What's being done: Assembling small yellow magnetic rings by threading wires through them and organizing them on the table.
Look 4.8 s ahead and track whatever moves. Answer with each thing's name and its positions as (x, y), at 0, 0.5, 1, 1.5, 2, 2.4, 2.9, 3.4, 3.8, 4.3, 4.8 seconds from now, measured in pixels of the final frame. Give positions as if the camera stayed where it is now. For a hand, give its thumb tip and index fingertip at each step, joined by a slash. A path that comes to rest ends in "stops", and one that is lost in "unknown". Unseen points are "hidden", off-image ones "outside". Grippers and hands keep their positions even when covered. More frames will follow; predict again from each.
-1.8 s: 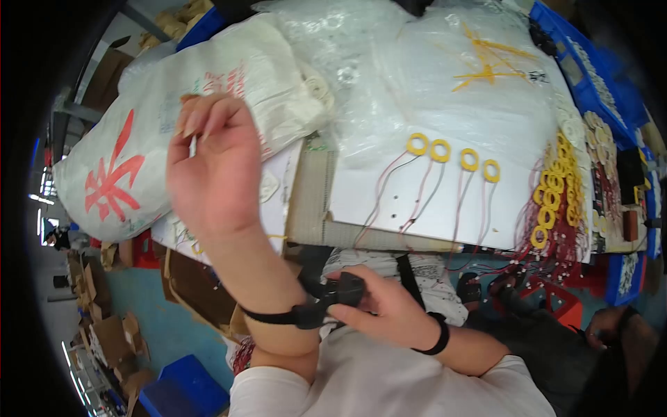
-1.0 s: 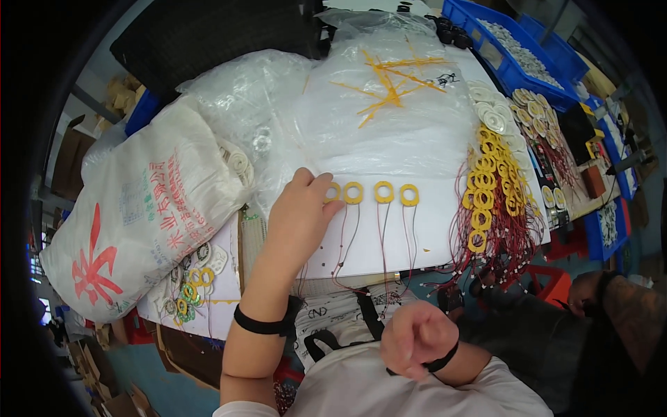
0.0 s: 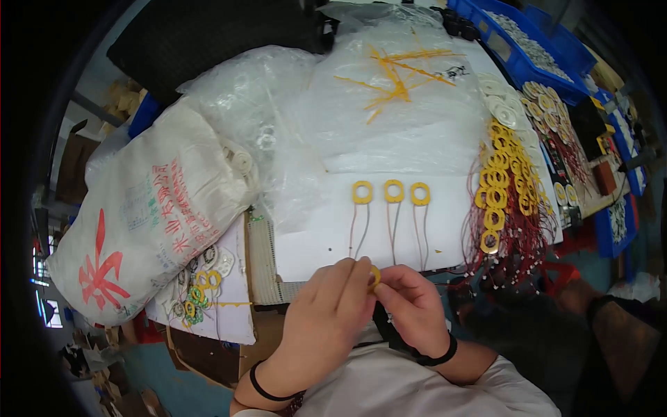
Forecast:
yellow ring with wires: (373, 276) (393, 280) (383, 292) (373, 295) (365, 303) (366, 301) (365, 296) (366, 294) (369, 296) (363, 301) (360, 309)
white woven sack with red print: (151, 214) (151, 214) (136, 220) (139, 212) (140, 210) (128, 210) (131, 220) (131, 221) (129, 221) (139, 215) (139, 215)
white plastic housing disc: hidden hidden hidden hidden hidden hidden (250, 237) (250, 237) (250, 237) (266, 235) (250, 259)
left hand: (366, 297)/(367, 260) (286, 216)/(284, 192) (232, 170)/(227, 164) (194, 259)/(166, 200) (168, 236)/(160, 210) (127, 226)/(125, 214) (163, 224)/(146, 186) (200, 210)/(201, 180) (216, 222)/(206, 196) (264, 253)/(265, 228) (245, 274)/(249, 243)
right hand: (379, 293)/(373, 279) (401, 284)/(400, 278) (389, 296)/(386, 292) (381, 297)/(379, 292) (374, 304)/(371, 299) (376, 301)/(371, 299) (375, 296)/(371, 295) (375, 294)/(371, 292) (379, 295)/(373, 296) (373, 301)/(368, 299) (368, 306)/(361, 304)

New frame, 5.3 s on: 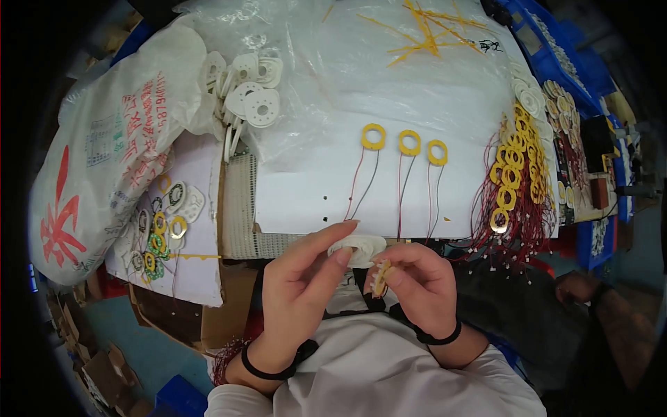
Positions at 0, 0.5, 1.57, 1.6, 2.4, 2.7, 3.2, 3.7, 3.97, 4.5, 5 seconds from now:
yellow ring with wires: (380, 278) (380, 263) (357, 272) (359, 270) hidden hidden hidden hidden hidden hidden hidden
yellow ring with wires: (410, 143) (410, 143) (410, 143) (410, 143) (418, 176) (421, 218) (406, 237) (392, 256) hidden hidden hidden
white plastic housing disc: (356, 250) (372, 248) (379, 269) (381, 269) hidden hidden hidden hidden hidden hidden hidden
left hand: (343, 259)/(346, 226) (360, 269)/(367, 231) (346, 267)/(349, 253) (350, 268)/(354, 261) (361, 316)/(353, 301) (346, 339)/(341, 324) (367, 358)/(358, 340) (372, 354)/(370, 311) (364, 358)/(378, 322) (348, 340)/(360, 300) (345, 305)/(356, 273)
right hand: (391, 277)/(378, 256) (393, 264)/(395, 245) (378, 279)/(381, 261) (378, 281)/(381, 262) (368, 342)/(362, 317) (369, 381)/(354, 355) (369, 377)/(362, 352) (370, 366)/(362, 343) (361, 372)/(353, 351) (349, 351)/(336, 333) (341, 318)/(331, 306)

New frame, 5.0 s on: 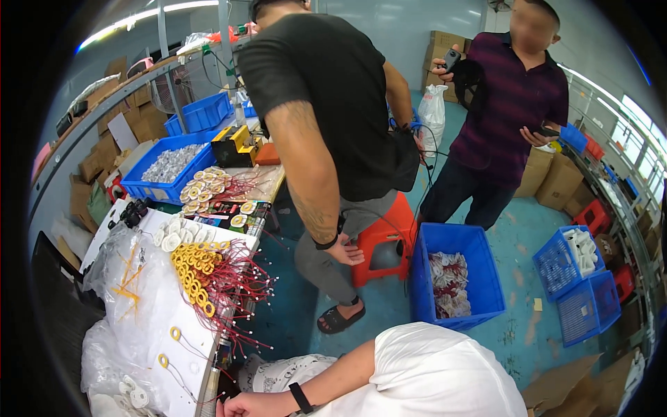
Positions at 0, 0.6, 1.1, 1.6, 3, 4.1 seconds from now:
yellow ring with wires: hidden (235, 411) (265, 262) (262, 201) (238, 214) (238, 214)
white plastic housing disc: hidden (234, 410) (266, 262) (262, 201) (238, 214) (238, 214)
left hand: outside/(225, 406) (222, 403)/(217, 388) outside outside (171, 412)/(181, 405) (198, 370)/(183, 364)
right hand: outside (229, 408)/(227, 407) (262, 256)/(263, 255) (261, 198)/(265, 195) (233, 225)/(237, 226) (203, 334)/(202, 325)

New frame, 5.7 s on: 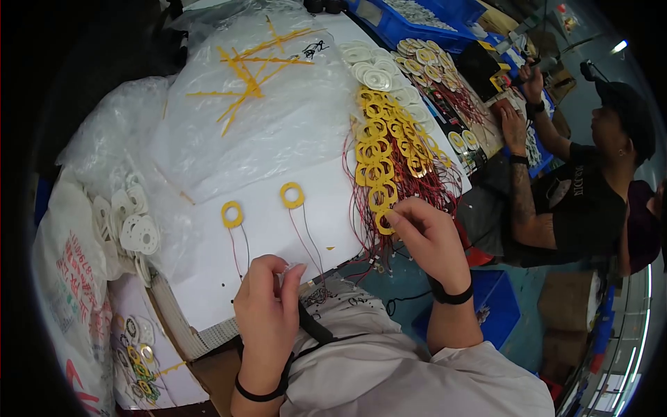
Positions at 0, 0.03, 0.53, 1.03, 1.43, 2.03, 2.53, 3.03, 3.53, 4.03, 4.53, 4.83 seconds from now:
yellow ring with wires: (386, 221) (386, 221) (405, 304) (448, 326) (472, 244) (542, 212) (494, 220) (310, 310) (291, 313) (285, 317) (286, 314) (278, 312)
clear plastic ring cover: hidden hidden (313, 287) (307, 290) (309, 292) hidden hidden (300, 300) (290, 313) (286, 313) hidden hidden
left hand: (295, 267)/(278, 269) (298, 268)/(281, 269) (299, 274)/(294, 275) (290, 284)/(287, 286) (293, 288)/(289, 288) (326, 305)/(320, 301) (367, 327)/(362, 323) (290, 305)/(290, 285) (296, 327)/(284, 293) (297, 328)/(279, 295) (297, 326)/(280, 294) (291, 324)/(281, 294)
right hand: (395, 217)/(395, 221) (395, 215)/(395, 218) (420, 292)/(419, 282) (455, 322)/(447, 316) (477, 250)/(466, 247) (544, 216)/(533, 213) (504, 216)/(495, 213) (328, 302)/(317, 287) (310, 297)/(306, 292) (300, 305)/(299, 297) (301, 303)/(304, 296) (295, 301)/(300, 292)

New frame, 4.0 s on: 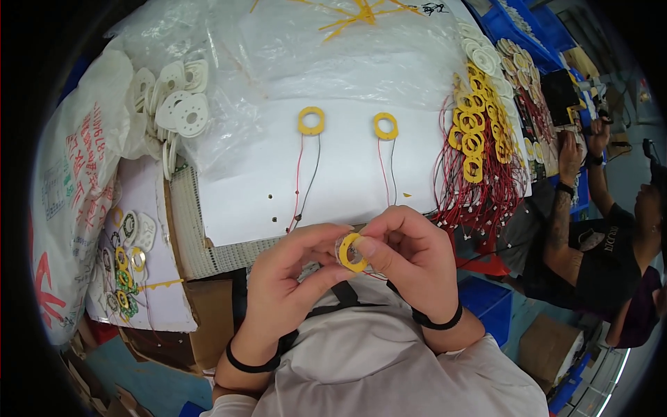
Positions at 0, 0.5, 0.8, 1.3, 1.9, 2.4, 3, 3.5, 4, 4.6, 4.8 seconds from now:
yellow ring with wires: (353, 252) (353, 249) (345, 244) (337, 242) (360, 239) (347, 237) (358, 237) (344, 243) (602, 250) (549, 161) (548, 160)
white plastic housing disc: (189, 115) (189, 115) (189, 115) (189, 115) (180, 115) (327, 207) (354, 234) (364, 238) (585, 248) (548, 161) (548, 160)
left hand: (348, 271)/(342, 226) (349, 269)/(344, 225) (346, 264)/(345, 225) (327, 238)/(333, 218) (184, 133)/(201, 102) (314, 213)/(315, 169) (327, 262)/(356, 201) (351, 248)/(366, 220) (391, 284)/(396, 234) (334, 253)/(339, 215) (320, 207)/(326, 182)
right hand: (367, 244)/(365, 235) (365, 242)/(370, 236) (358, 239)/(367, 230) (352, 250)/(354, 235) (372, 231)/(374, 222) (365, 234)/(364, 220) (373, 231)/(375, 224) (365, 252)/(369, 232) (544, 242)/(546, 232) (540, 161)/(541, 161) (547, 159)/(544, 160)

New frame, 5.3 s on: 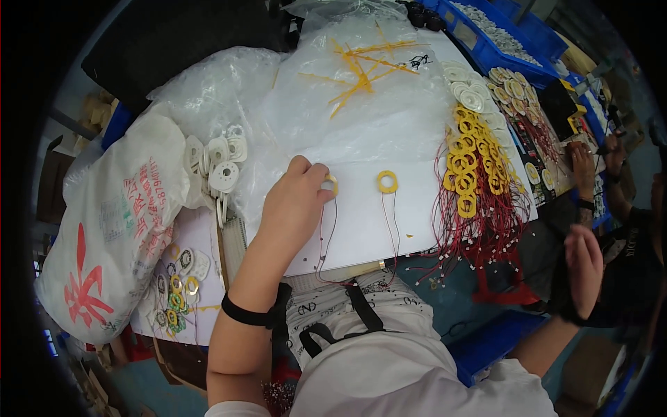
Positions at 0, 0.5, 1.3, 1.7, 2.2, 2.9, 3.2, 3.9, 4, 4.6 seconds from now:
yellow ring with wires: (328, 186) (370, 273) (394, 307) (384, 298) (382, 288) (375, 288) (371, 289) (361, 294) (370, 301) (465, 320)
yellow ring with wires: (387, 181) (387, 181) (387, 181) (387, 181) (387, 181) (387, 181) (387, 181) (387, 181) (387, 181) (386, 211)
white plastic housing disc: hidden hidden (205, 211) (276, 254) (368, 281) (366, 283) (365, 283) (364, 290) (374, 297) (464, 319)
left hand: (328, 192)/(323, 176) (362, 273)/(352, 268) (219, 225)/(210, 217) (261, 260)/(264, 244) (352, 301)/(368, 269) (346, 287)/(363, 267) (350, 289)/(364, 269) (353, 297)/(364, 277) (365, 306)/(379, 287) (379, 259)/(402, 219)
right hand: (581, 240)/(575, 228) (383, 288)/(385, 266) (400, 300)/(404, 292) (396, 294)/(396, 286) (392, 287)/(391, 277) (386, 288)/(384, 278) (384, 287)/(384, 278) (376, 295)/(388, 274) (377, 311)/(381, 293) (468, 318)/(463, 304)

